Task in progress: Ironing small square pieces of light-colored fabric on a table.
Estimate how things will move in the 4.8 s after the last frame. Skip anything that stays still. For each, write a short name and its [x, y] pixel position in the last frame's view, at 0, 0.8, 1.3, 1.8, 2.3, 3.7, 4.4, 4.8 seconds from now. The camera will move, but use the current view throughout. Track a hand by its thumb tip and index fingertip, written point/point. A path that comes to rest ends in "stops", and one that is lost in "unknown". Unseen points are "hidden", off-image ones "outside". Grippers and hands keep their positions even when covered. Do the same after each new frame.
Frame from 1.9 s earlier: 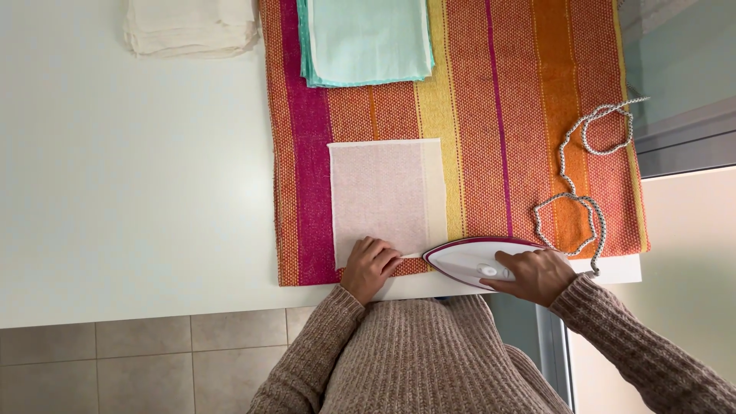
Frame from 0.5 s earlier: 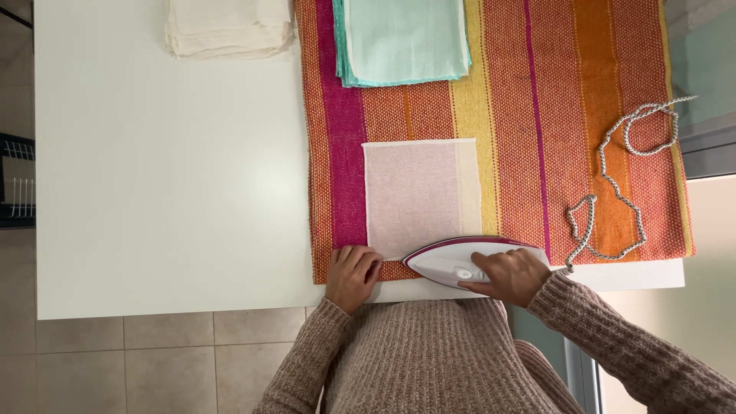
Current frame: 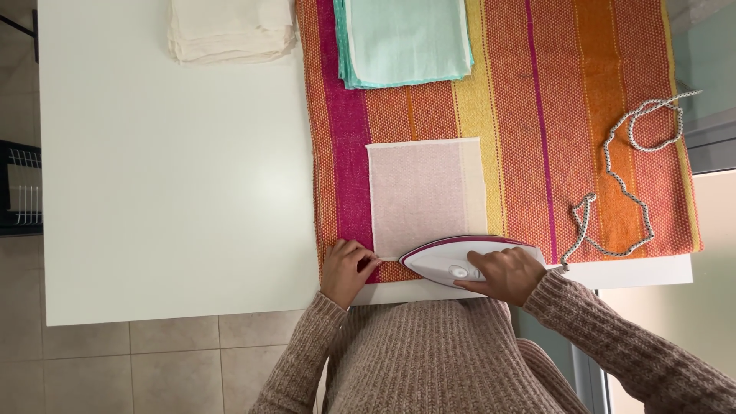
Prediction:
white and magenta iron: [466, 262] [438, 260] [425, 267] [425, 265] [452, 263] [572, 239] stops
thin cream fabric square: [427, 199] [424, 199] [424, 199] [424, 199] [424, 199] [417, 211] [411, 194] [410, 194]
left hand: [377, 260]/[371, 260] [365, 258]/[358, 254] [331, 238]/[336, 225] [333, 238]/[339, 230] [374, 282]/[376, 263] [370, 162]/[363, 154] [359, 138]/[352, 134] [368, 241]/[357, 232]
right hand: [462, 282]/[479, 266] [428, 280]/[447, 267] [416, 287]/[435, 269] [415, 287]/[433, 269] [444, 282]/[461, 263] [452, 157]/[456, 140] [450, 142]/[454, 127] [466, 248]/[479, 242]

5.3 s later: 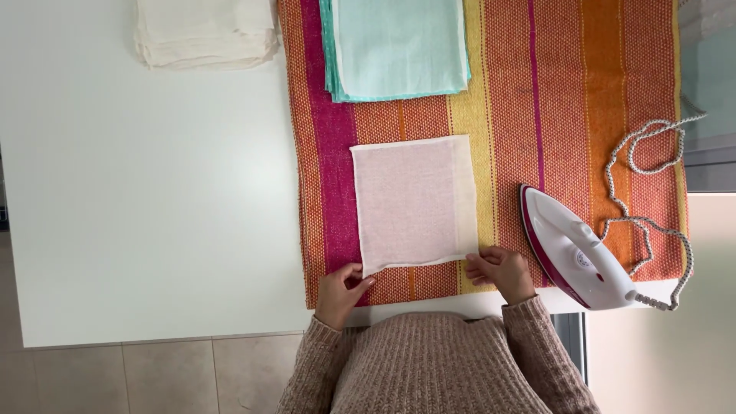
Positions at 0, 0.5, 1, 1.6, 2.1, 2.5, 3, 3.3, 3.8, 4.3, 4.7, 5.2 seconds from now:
white and magenta iron: [574, 250] [574, 250] [574, 250] [570, 247] [482, 272] [459, 271] [431, 271] [412, 274] [461, 268] [546, 243] [591, 280] [591, 280]
thin cream fabric square: [414, 202] [415, 204] [415, 206] [416, 205] [419, 203] [419, 201] [417, 198] [417, 198] [415, 201] [404, 201] [397, 202] [401, 169]
left hand: [373, 279]/[364, 269] [371, 271]/[367, 271] [365, 271]/[363, 279] [374, 269]/[367, 277] [373, 267]/[366, 273] [370, 264]/[366, 273] [350, 259]/[349, 272] [317, 259]/[328, 274] [366, 264]/[352, 267] [369, 260]/[356, 269] [370, 265]/[367, 273] [346, 193]/[343, 193]
right hand: [470, 260]/[476, 257] [471, 261]/[475, 262] [473, 263]/[479, 266] [577, 244]/[598, 235] [473, 298]/[489, 276] [452, 292]/[466, 266] [420, 291]/[435, 266] [401, 294]/[421, 272] [453, 278]/[472, 260] [537, 231]/[568, 231] [373, 132]/[366, 119] [424, 87]/[418, 74]

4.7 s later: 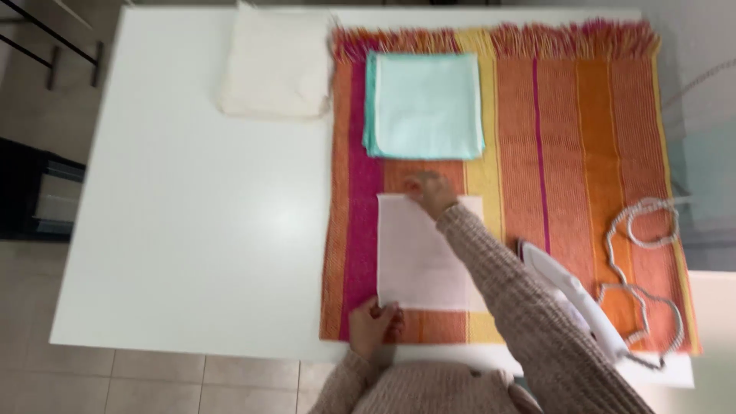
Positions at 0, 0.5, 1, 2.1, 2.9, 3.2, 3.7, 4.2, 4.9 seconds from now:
white and magenta iron: [572, 301] [572, 301] [572, 301] [572, 301] [572, 301] [572, 301] [572, 301] [536, 286] [489, 263]
thin cream fabric square: [423, 253] [430, 222] [438, 112] [430, 99] stops
thin cream fabric square: [279, 62] [279, 62] [279, 62] [252, 31] [429, 187] [445, 245] [444, 277] [441, 271] [432, 274]
left hand: [393, 308]/[390, 314] [382, 234]/[379, 234] [392, 56]/[387, 48] [298, 38]/[298, 33] [349, 141]/[362, 141] [387, 277]/[390, 277] [388, 260]/[388, 254] [392, 224]/[385, 219] [385, 219]/[379, 218]
right hand: [409, 191]/[404, 179] [456, 157]/[451, 147] [497, 70]/[503, 64] [482, 206]/[486, 174] [519, 216]/[519, 207] [518, 276]/[511, 270] [585, 295]/[606, 268] [532, 281]/[541, 271] [485, 243]/[500, 250]

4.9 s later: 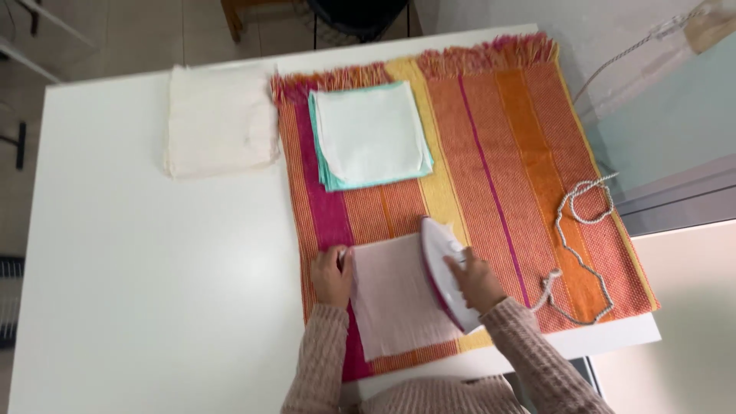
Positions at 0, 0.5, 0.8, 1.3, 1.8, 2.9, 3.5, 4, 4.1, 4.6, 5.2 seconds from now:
white and magenta iron: [450, 274] [381, 291] [370, 277] [463, 257] [456, 280] [381, 338] [456, 312] [548, 270] [550, 265] [555, 275] [555, 275]
thin cream fabric square: [403, 294] [412, 286] [412, 286] [412, 286] [412, 286] [412, 286] [412, 286] [412, 288] [409, 293] [401, 275] [382, 230]
left hand: [351, 251]/[345, 250] [331, 246]/[323, 239] [300, 257]/[292, 247] [393, 262]/[381, 239] [395, 259]/[377, 234] [288, 265]/[271, 245] [400, 276]/[391, 249] [425, 245]/[412, 222] [433, 243]/[420, 225] [409, 208]/[410, 200] [311, 263]/[311, 259]
right hand: [447, 255]/[461, 259] [364, 284]/[383, 274] [352, 265]/[371, 256] [457, 237]/[475, 238] [458, 269]/[469, 274] [369, 357]/[378, 332] [446, 316]/[463, 300] [541, 257]/[560, 256] [543, 245]/[573, 229] [442, 278]/[450, 273] [468, 259]/[467, 253]

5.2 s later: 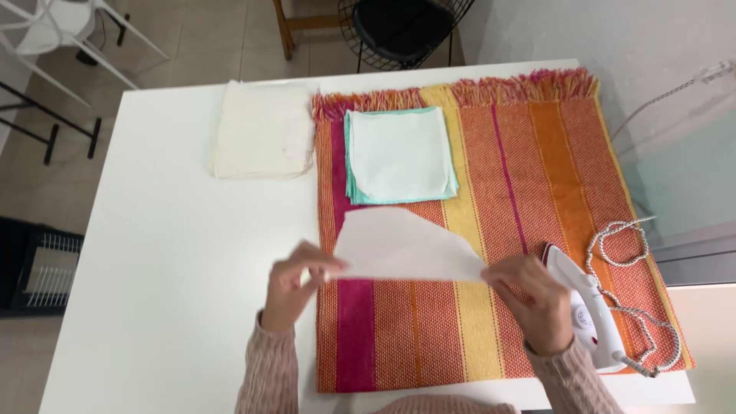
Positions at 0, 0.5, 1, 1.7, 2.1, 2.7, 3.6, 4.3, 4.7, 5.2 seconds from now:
white and magenta iron: [582, 310] [582, 310] [582, 310] [582, 310] [582, 310] [582, 310] [516, 287] [490, 264] [491, 261] [480, 257]
thin cream fabric square: [405, 246] [418, 313] [418, 321] [417, 321] [418, 322] [415, 322] [417, 318] stops
left hand: [334, 271]/[335, 267] [366, 366]/[372, 362] [375, 273]/[369, 248] [364, 267]/[366, 261] [359, 266]/[366, 264] [456, 296]/[448, 260] [456, 292]/[448, 259] [422, 260]/[424, 256] [418, 258]/[421, 257] [409, 263]/[415, 258]
right hand: [488, 283]/[488, 276] [480, 371]/[478, 368] [455, 268]/[456, 240] [454, 261]/[456, 256] [459, 264]/[459, 260] [459, 263]/[455, 261] [519, 273]/[530, 276] [483, 260]/[495, 250] [495, 269]/[499, 249] [485, 266]/[490, 247]

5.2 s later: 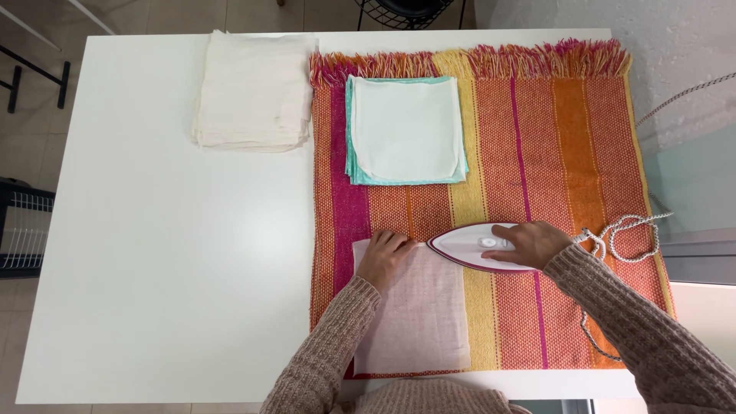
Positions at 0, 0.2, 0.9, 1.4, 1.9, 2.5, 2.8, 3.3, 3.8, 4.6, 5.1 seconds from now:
white and magenta iron: [485, 246] [478, 244] [446, 240] [428, 240] [411, 241] [389, 244] [388, 244] stops
left hand: [409, 248]/[415, 243] [403, 248]/[410, 242] [360, 247]/[368, 242] [352, 247]/[359, 244] [343, 248]/[354, 243] [318, 247]/[320, 232] [317, 250]/[319, 233] [317, 251]/[320, 234] [318, 251]/[319, 233] [318, 250]/[319, 238] [327, 251]/[324, 251]
right hand: [490, 256]/[497, 236] [482, 255]/[491, 237] [449, 247]/[461, 230] [428, 248]/[441, 233] [408, 246]/[421, 230] [377, 248]/[392, 231] [378, 248]/[393, 236] stops

